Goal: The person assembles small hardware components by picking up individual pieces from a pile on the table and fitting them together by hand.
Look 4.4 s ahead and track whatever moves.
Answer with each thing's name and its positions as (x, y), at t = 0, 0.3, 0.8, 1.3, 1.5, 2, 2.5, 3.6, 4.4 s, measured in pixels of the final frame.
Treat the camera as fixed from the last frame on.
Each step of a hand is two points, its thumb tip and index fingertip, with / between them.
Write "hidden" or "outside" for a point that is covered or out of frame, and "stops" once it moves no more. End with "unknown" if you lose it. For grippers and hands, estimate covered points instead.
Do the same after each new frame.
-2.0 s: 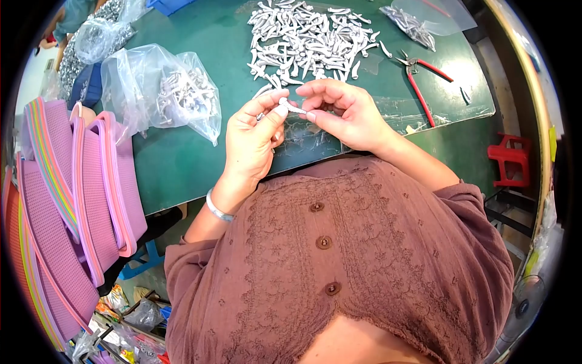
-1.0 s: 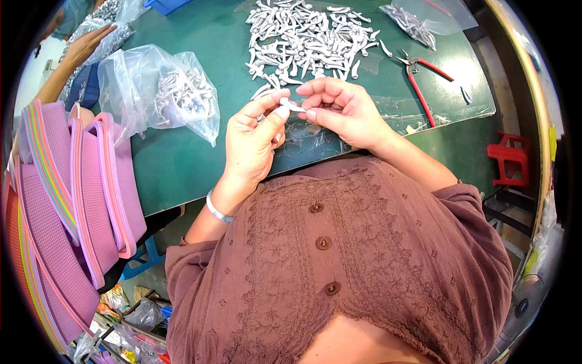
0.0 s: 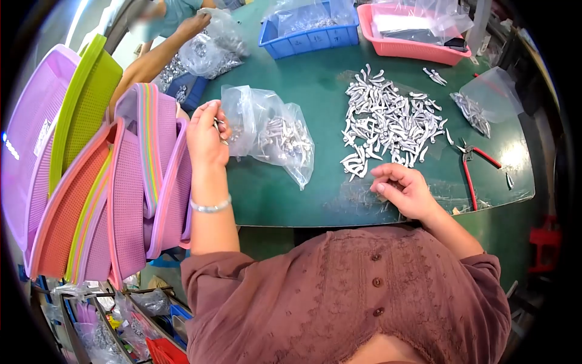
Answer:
pile of curved silver pieces: (389, 120) (389, 120) (389, 120) (389, 120) (389, 120) (389, 120) (389, 120) (384, 135) (385, 135)
left hand: (216, 105)/(219, 106) (246, 107)/(250, 103) (322, 157)/(325, 145) (361, 198)/(369, 185) (360, 201)/(368, 188) (353, 208)/(364, 193) (371, 186)/(381, 172) (352, 156)/(351, 145) (346, 146)/(346, 141)
right hand: (382, 187)/(375, 176) (379, 188)/(374, 177) (303, 239)/(279, 234) (315, 242)/(300, 238) (334, 240)/(321, 234) (328, 244)/(325, 235) (361, 205)/(358, 197) (380, 143)/(370, 135) (375, 140)/(372, 133)

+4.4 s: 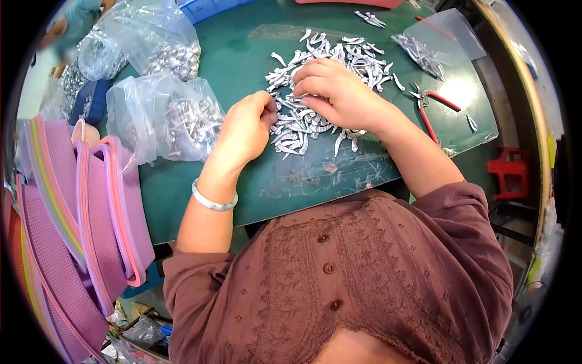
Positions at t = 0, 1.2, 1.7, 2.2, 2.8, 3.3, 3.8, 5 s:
curved silver metal piece: hidden (299, 81) (301, 84) (301, 87) (300, 85) (300, 86) hidden (283, 87)
pile of curved silver pieces: (320, 91) (335, 87) stops
left hand: (270, 114)/(269, 108) (284, 76)/(293, 79) (288, 89)/(295, 80) (288, 89)/(295, 82) (284, 88)/(291, 78) (284, 90)/(289, 76) unknown
right hand: (309, 100)/(302, 92) (312, 94)/(306, 82) (310, 95)/(303, 87) (310, 96)/(303, 87) (318, 85)/(305, 63) (320, 84)/(307, 60) unknown

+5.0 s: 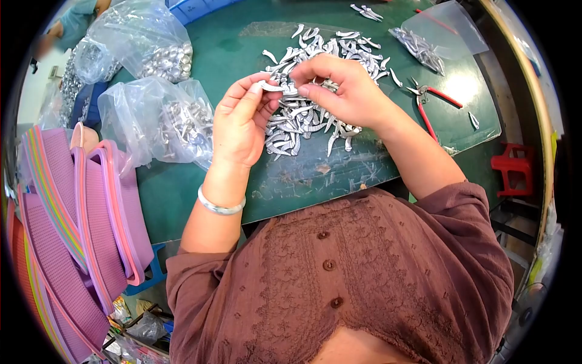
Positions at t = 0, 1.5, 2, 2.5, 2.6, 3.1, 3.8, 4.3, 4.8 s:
curved silver metal piece: hidden (288, 89) (285, 89) (286, 89) (286, 89) (286, 89) (272, 86) hidden hidden
left hand: (257, 87)/(266, 77) (276, 95)/(278, 78) (269, 88)/(279, 81) (267, 87)/(275, 83) (266, 88)/(275, 84) (266, 87)/(275, 84) (251, 84)/(262, 84) (256, 87)/(262, 84) (286, 99)/(291, 104)

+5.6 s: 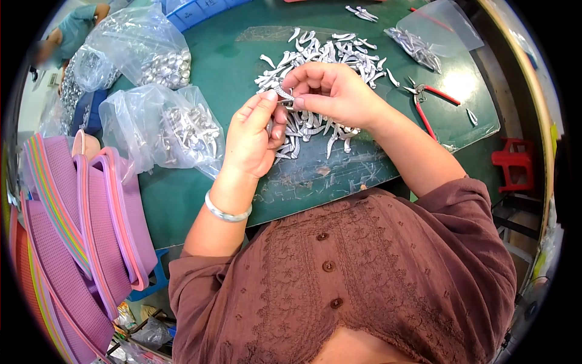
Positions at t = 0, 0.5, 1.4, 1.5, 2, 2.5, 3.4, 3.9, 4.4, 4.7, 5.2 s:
curved silver metal piece: hidden hidden (285, 98) (285, 98) (287, 97) (288, 93) (285, 93) (485, 3) hidden hidden hidden
left hand: (270, 94)/(280, 99) (258, 90)/(273, 95) (264, 94)/(270, 97) unknown
right hand: (298, 105)/(285, 88) (303, 104)/(286, 85) (305, 89)/(288, 79) (305, 89)/(288, 81) (303, 96)/(288, 79) (305, 92)/(293, 68) (303, 92)/(290, 73) unknown

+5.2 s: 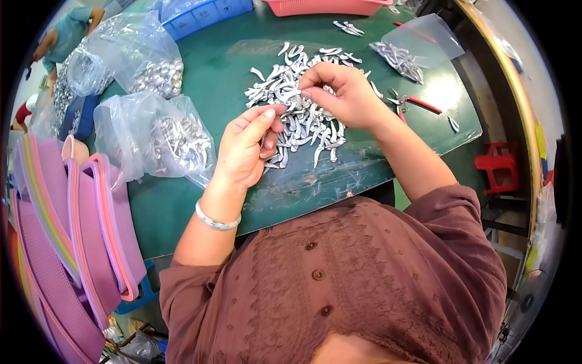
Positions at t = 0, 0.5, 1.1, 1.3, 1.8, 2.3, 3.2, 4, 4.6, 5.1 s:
curved silver metal piece: (292, 94) (286, 99) (289, 109) (291, 109) (290, 110) (290, 110) (257, 124) hidden hidden hidden
curved silver metal piece: hidden hidden hidden hidden hidden hidden hidden hidden (288, 111) (463, 15)
left hand: (272, 113)/(283, 110) (266, 113)/(279, 108) (272, 112)/(278, 114) (273, 114)/(278, 107) (273, 113)/(278, 106) (272, 113)/(277, 106) (246, 105)/(259, 104) (274, 114)/(284, 120) stops
right hand: (307, 94)/(306, 90) (303, 104)/(300, 98) (305, 111)/(300, 102) (305, 108)/(300, 96) (305, 110)/(299, 96) (306, 111)/(299, 96) (312, 104)/(307, 97) (304, 108)/(306, 106) (302, 112)/(304, 108) (468, 25)/(471, 23)

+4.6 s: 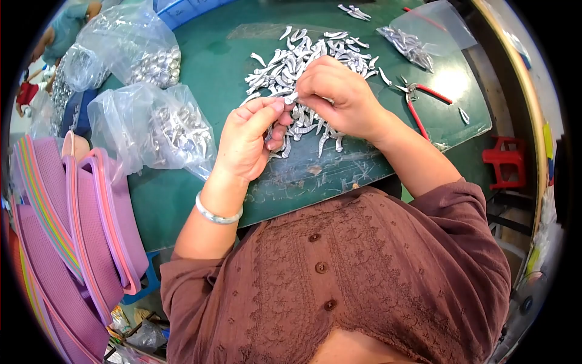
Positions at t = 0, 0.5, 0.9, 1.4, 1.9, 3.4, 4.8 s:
curved silver metal piece: (290, 98) (478, 4) hidden hidden hidden hidden hidden
curved silver metal piece: hidden hidden hidden hidden (307, 88) (467, 8) hidden
right hand: (305, 99)/(307, 94) (483, 15)/(486, 14) (436, 20)/(433, 11) (337, 73)/(333, 68) (313, 86)/(310, 85) (475, 16)/(471, 8) (328, 82)/(326, 79)

